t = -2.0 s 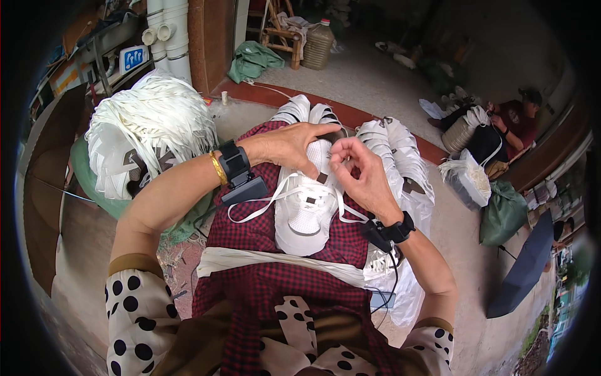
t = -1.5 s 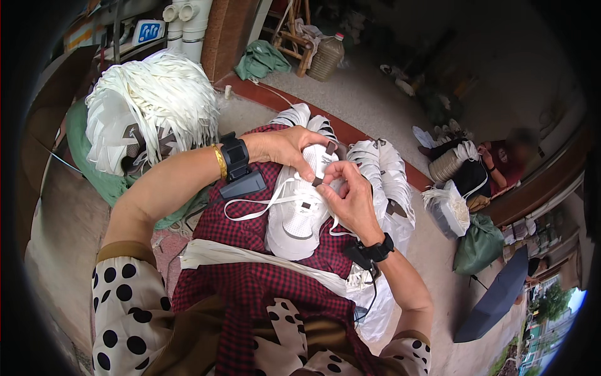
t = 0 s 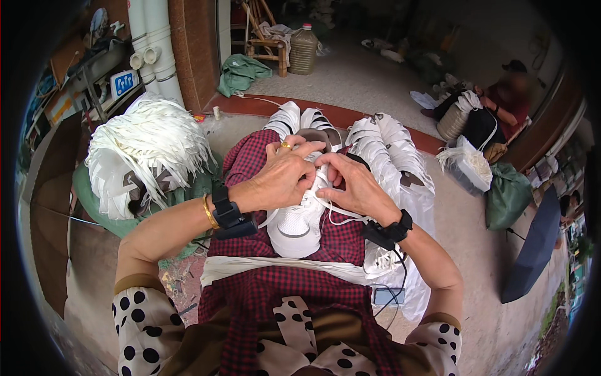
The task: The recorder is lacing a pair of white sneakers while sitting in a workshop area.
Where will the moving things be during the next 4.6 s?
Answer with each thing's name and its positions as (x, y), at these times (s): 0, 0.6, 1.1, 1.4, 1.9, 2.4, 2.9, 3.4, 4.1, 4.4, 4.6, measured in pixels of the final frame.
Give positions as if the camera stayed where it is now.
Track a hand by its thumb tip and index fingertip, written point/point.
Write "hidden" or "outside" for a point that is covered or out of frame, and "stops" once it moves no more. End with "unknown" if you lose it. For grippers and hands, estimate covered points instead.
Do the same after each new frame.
white shoelace: (313, 199) (291, 190) (302, 193) stops
left hand: (298, 183)/(301, 184) (246, 161)/(245, 160) (306, 156)/(307, 146) (302, 170)/(308, 161) (296, 175)/(312, 161) (295, 178)/(311, 161) (296, 177)/(314, 160) (292, 182)/(315, 155) (276, 175)/(272, 169) (273, 150)/(273, 151) (263, 147)/(261, 147)
right hand: (322, 195)/(322, 166) (284, 171)/(283, 159) (321, 185)/(318, 182) (316, 185)/(316, 184) (318, 181)/(319, 184) (319, 183)/(321, 186) (318, 183)/(318, 184) (311, 181)/(318, 178) (313, 177)/(318, 169) (316, 173)/(318, 166) (323, 170)/(326, 167)

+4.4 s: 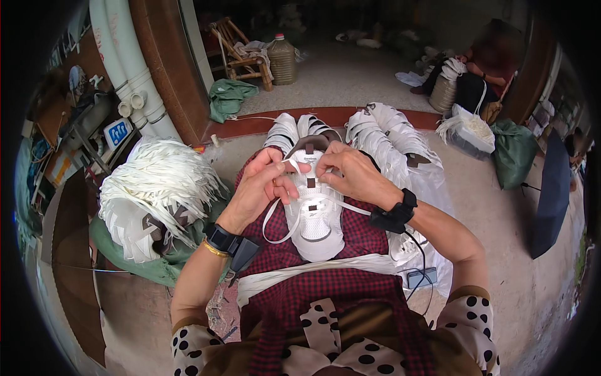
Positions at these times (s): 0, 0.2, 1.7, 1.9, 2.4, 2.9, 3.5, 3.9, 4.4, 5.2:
left hand: (279, 164)/(279, 166) (269, 164)/(267, 164) (279, 202)/(287, 189) (285, 193)/(289, 179) (284, 189)/(284, 179) (263, 181)/(252, 193) (293, 190)/(300, 169) (297, 195)/(299, 174) (287, 181)/(283, 187) (307, 176)/(298, 169)
right hand: (324, 176)/(325, 169) (330, 172)/(332, 168) (396, 159)/(397, 150) (354, 180)/(348, 169) (343, 199)/(341, 191) (330, 192)/(326, 176) (347, 187)/(330, 174) (332, 192)/(327, 181) (327, 191)/(326, 183) (362, 160)/(361, 176)

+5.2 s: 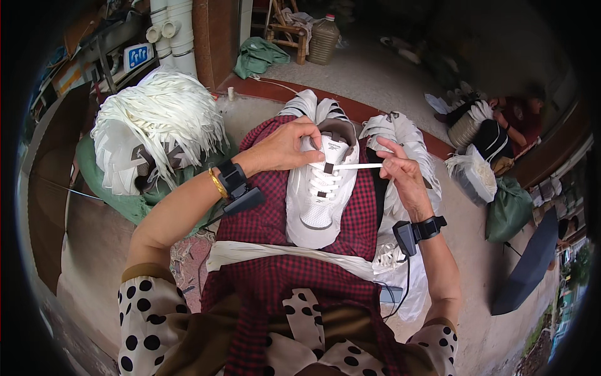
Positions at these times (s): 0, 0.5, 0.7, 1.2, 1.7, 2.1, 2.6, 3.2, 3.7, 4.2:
left hand: (321, 159)/(315, 148) (293, 153)/(278, 159) (283, 156)/(284, 152) (235, 148)/(244, 141) (113, 119)/(116, 111) (213, 109)/(217, 98) (302, 159)/(305, 151) (299, 158)/(300, 147) (303, 158)/(319, 152) (306, 156)/(298, 153)
right hand: (381, 163)/(374, 177) (347, 163)/(345, 157) (346, 170)/(342, 161) (408, 189)/(408, 184) (483, 208)/(482, 204) (397, 168)/(397, 165) (346, 171)/(352, 170) (341, 173)/(344, 169) (350, 167)/(346, 156) (350, 159)/(338, 163)

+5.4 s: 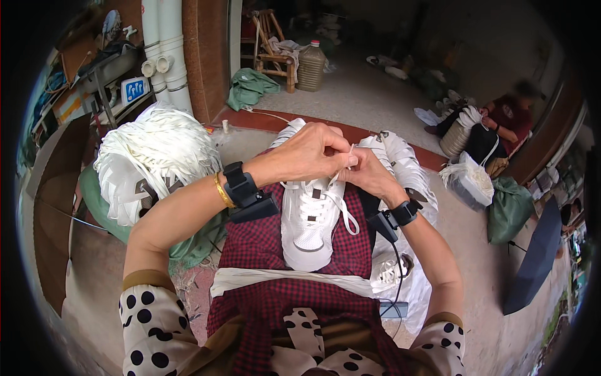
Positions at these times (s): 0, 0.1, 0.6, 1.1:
left hand: (354, 161)/(340, 161) (349, 160)/(341, 160) (217, 123)/(224, 129) (289, 185)/(300, 172)
right hand: (332, 169)/(328, 164) (331, 162)/(328, 171) (425, 186)/(414, 185) (346, 202)/(346, 196)

